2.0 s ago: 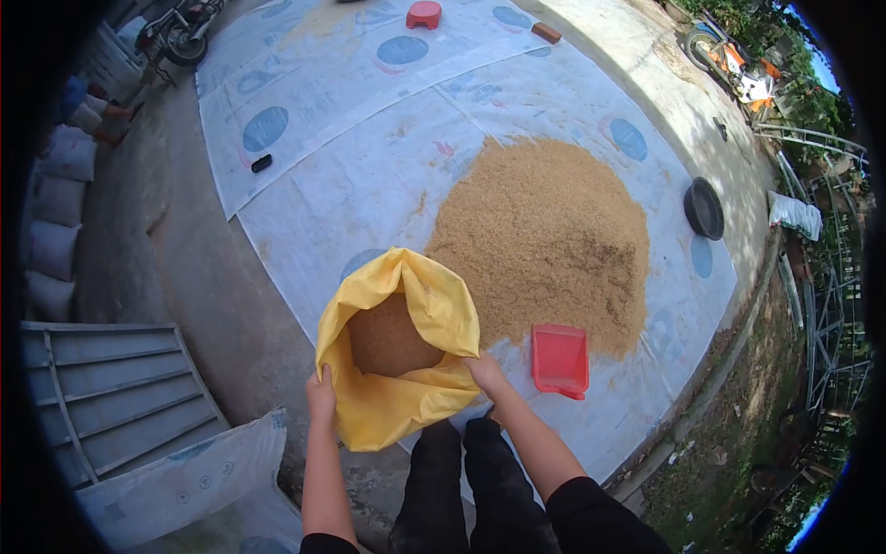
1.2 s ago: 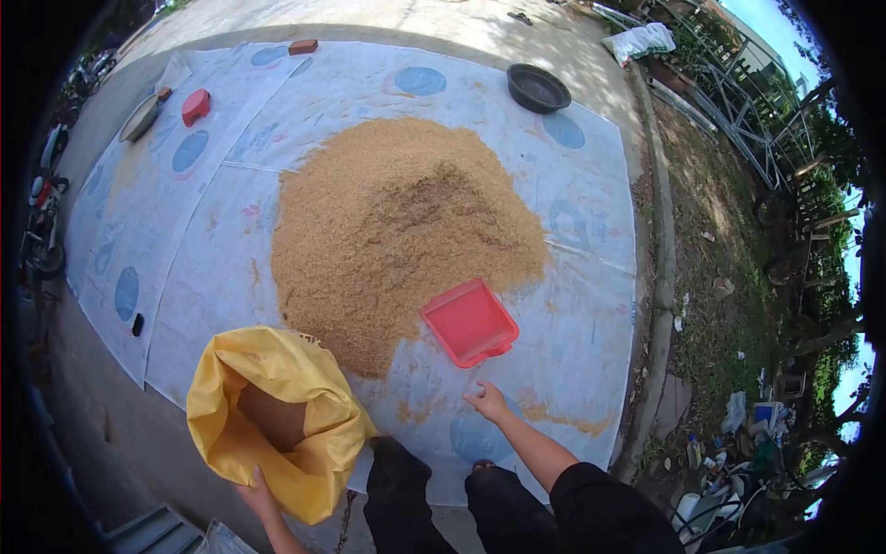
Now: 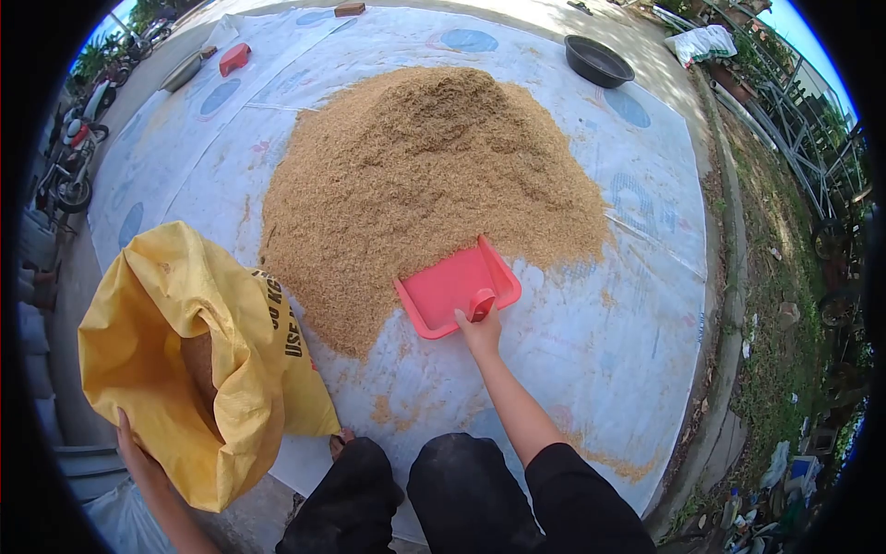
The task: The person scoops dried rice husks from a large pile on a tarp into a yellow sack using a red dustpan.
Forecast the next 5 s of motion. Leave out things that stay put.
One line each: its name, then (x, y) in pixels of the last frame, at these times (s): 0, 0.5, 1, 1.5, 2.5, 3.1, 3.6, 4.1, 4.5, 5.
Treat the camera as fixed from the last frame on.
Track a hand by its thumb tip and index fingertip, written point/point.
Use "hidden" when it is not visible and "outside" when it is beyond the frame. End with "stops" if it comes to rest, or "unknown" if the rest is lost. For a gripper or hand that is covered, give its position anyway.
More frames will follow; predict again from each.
red dustpan: (457, 289) (463, 298) (467, 302) (442, 247) (149, 345) (183, 360) (178, 383) (192, 371) (514, 300) (454, 340)
yellow sack: (194, 363) (192, 364) (190, 357) (167, 374) (142, 434) (148, 428) (153, 430) (130, 440) (185, 390) (200, 360)
left hand: (119, 411)/(130, 397) (144, 430)/(144, 418) (135, 425)/(137, 413) (121, 425)/(129, 415) (94, 422)/(110, 413) (107, 437)/(119, 427) (113, 439)/(124, 430) (124, 477)/(89, 461) (286, 475)/(254, 426) (146, 391)/(140, 374)
right hand: (459, 309)/(478, 303) (466, 323)/(483, 315) (480, 326)/(495, 316) (480, 313)/(498, 294) (127, 359)/(114, 317) (139, 387)/(137, 350) (133, 416)/(131, 394) (158, 419)/(156, 356) (582, 354)/(594, 332) (473, 379)/(487, 362)

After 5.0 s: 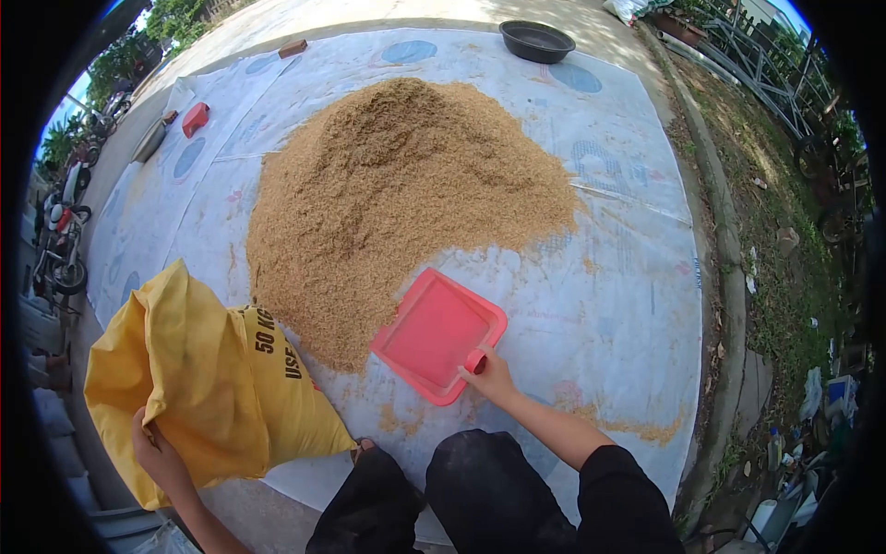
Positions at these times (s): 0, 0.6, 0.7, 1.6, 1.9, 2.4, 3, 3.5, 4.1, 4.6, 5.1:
red dustpan: (439, 335) (407, 331) (409, 335) (421, 321) (419, 311) (301, 271) (120, 355) (129, 427) (122, 424) (152, 343) (455, 303)
yellow sack: (201, 388) (201, 386) (201, 384) (189, 384) (163, 390) (142, 415) (144, 447) (148, 448) (138, 445) (131, 423) (180, 389)
left hand: (157, 420)/(150, 406) (160, 437)/(150, 420) (162, 437)/(152, 421) (178, 442)/(169, 422) (209, 445)/(190, 420) (213, 484)/(182, 450) (220, 491)/(221, 482) (224, 494)/(228, 487) (204, 495)/(205, 487) (194, 478)/(190, 469) (182, 444)/(184, 436)
right hand: (461, 368)/(472, 349) (416, 366)/(425, 349) (420, 372)/(429, 354) (440, 355)/(452, 341) (457, 357)/(468, 341) (386, 307)/(392, 265) (133, 322)/(118, 287) (116, 415)/(114, 384) (107, 423)/(114, 402) (164, 297)/(168, 257) (499, 340)/(506, 321)

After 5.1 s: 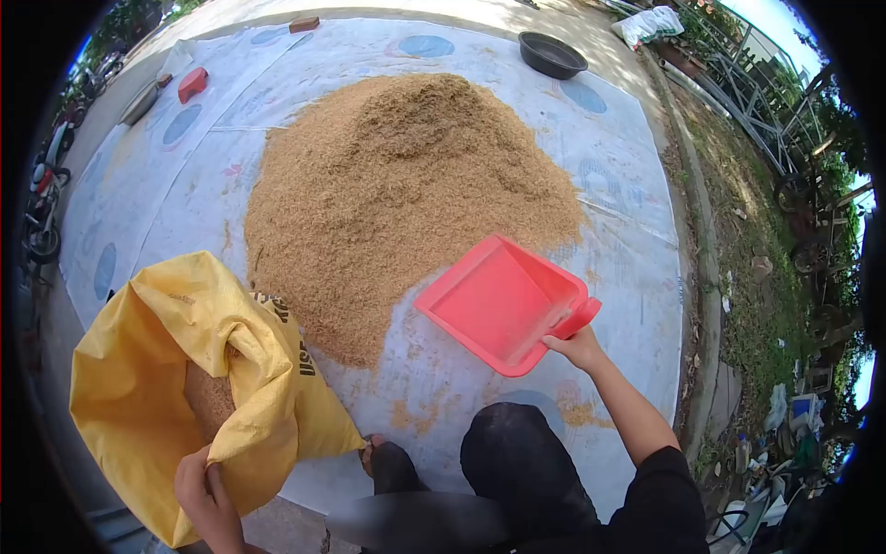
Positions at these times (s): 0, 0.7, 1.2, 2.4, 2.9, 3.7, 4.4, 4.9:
red dustpan: (501, 303) (447, 277) (469, 299) (464, 291) (370, 221) (109, 411) (102, 404) (92, 393)
yellow sack: (201, 395) (222, 373) (211, 374) (194, 390) (160, 410) (135, 462) (128, 451) (133, 448)
left hand: (208, 465)/(209, 454) (212, 456)/(208, 443) (212, 456)/(206, 444) (244, 475)/(240, 459) (235, 483)/(223, 467) (231, 497)/(225, 480) (232, 485)/(221, 465) (239, 489)/(232, 471)
right hand: (543, 339)/(548, 323) (450, 307)/(459, 296) (479, 335)/(488, 322) (494, 332)/(503, 316) (483, 282)/(500, 243) (146, 431)/(119, 386) (167, 447)/(126, 419) (181, 444)/(136, 427)

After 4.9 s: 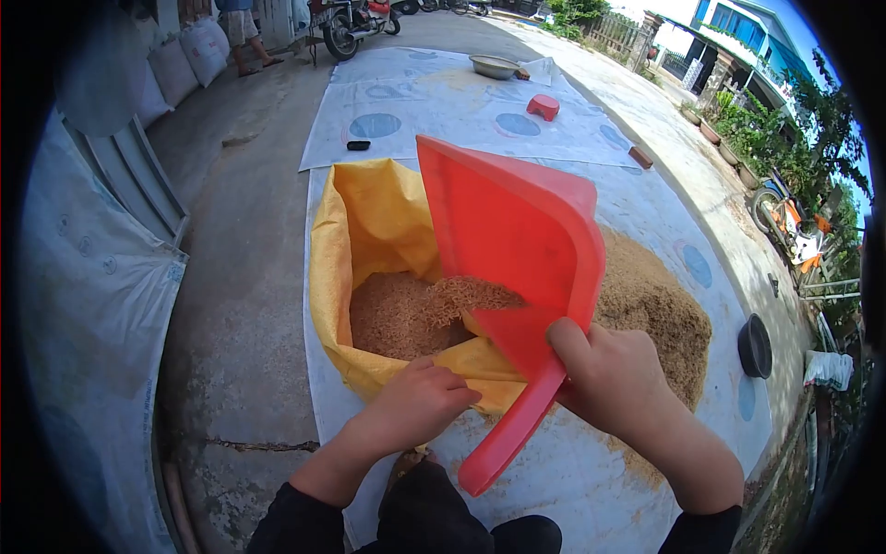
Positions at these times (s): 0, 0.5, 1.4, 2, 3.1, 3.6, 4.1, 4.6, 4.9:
red dustpan: (515, 263) (534, 259) (646, 443) (597, 487) (553, 413) (552, 454) (564, 416) (561, 449) (572, 470)
yellow sack: (399, 284) (435, 308) (539, 347) (544, 374) (533, 358) (520, 358) (503, 347) (507, 354) (479, 353)
left hand: (460, 411)/(474, 400) (476, 412)/(485, 402) (537, 450)/(558, 381) (569, 352)/(548, 358) (529, 401)/(531, 371) (492, 441)/(516, 352) (482, 428)/(483, 385) (478, 438)/(494, 379) (418, 461)/(446, 390)
right hand: (553, 376)/(570, 345) (613, 364)/(615, 358) (636, 487)/(645, 487) (585, 522)/(592, 523) (538, 431)/(549, 433) (540, 477)/(550, 478) (550, 433)/(560, 436) (552, 471)/(562, 471) (563, 503)/(570, 503)

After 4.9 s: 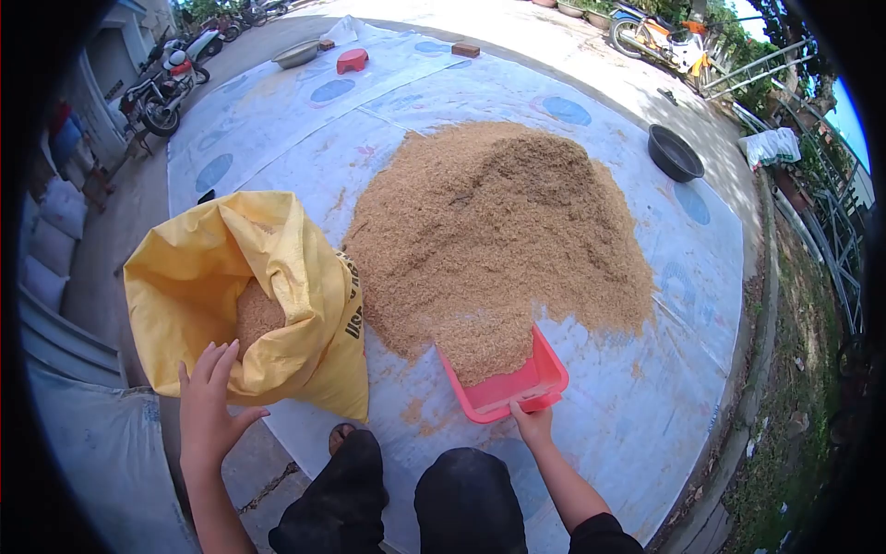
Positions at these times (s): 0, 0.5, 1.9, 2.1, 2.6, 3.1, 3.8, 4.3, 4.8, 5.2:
red dustpan: (500, 364) (482, 309) (149, 286) (163, 286) (174, 281) (405, 270) (528, 368) (525, 348) (518, 316) (518, 340)
yellow sack: (246, 302) (208, 310) (147, 326) (159, 316) (177, 319) (235, 301) (304, 318) (310, 321) (308, 313) (289, 303)
left hand: (261, 420)/(231, 346) (217, 394)/(217, 382) (179, 395)/(185, 391) (181, 393)/(187, 386) (184, 385)/(187, 374) (244, 403)/(228, 342) (276, 372)/(273, 354) (261, 371)/(257, 371) (264, 352)/(263, 351) (270, 371)/(263, 354)
right hand: (512, 403)/(522, 399) (535, 376)/(556, 358) (150, 243)/(162, 215) (152, 262)/(167, 242) (152, 271)/(165, 254) (493, 262)/(501, 228) (523, 403)/(536, 397) (517, 374)/(530, 373) (507, 332)/(523, 331) (521, 374)/(533, 365)

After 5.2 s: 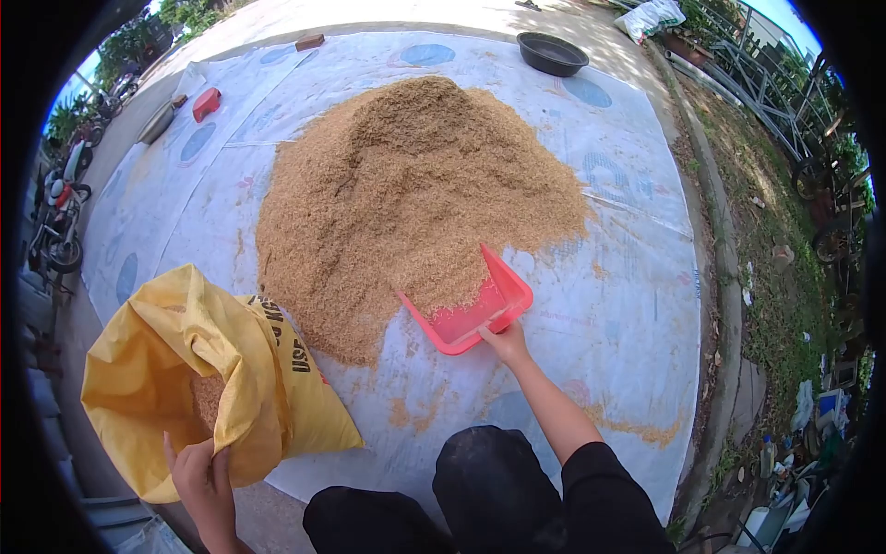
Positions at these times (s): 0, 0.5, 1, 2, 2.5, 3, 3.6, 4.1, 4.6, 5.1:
red dustpan: (461, 296) (407, 260) (185, 267) (94, 422) (89, 418) (265, 180) (431, 354) (386, 296) (391, 295) (410, 307)
yellow sack: (208, 381) (155, 402) (140, 430) (129, 453) (136, 453) (143, 412) (188, 376) (195, 373) (194, 370) (173, 383)
left hand: (227, 456)/(212, 443) (230, 477)/(205, 458) (198, 503)/(186, 496) (172, 493)/(167, 488) (175, 491)/(169, 483) (191, 483)/(172, 470) (222, 438)/(209, 431) (221, 441)/(205, 436) (230, 434)/(213, 433) (225, 457)/(200, 437)
right hand: (480, 330)/(489, 314) (487, 311)/(500, 289) (268, 237)/(262, 181) (115, 418)/(89, 391) (113, 406)/(99, 402) (386, 243)/(390, 191) (454, 399)/(465, 383) (387, 320)/(403, 307) (391, 314)/(409, 304) (428, 330)/(439, 313)

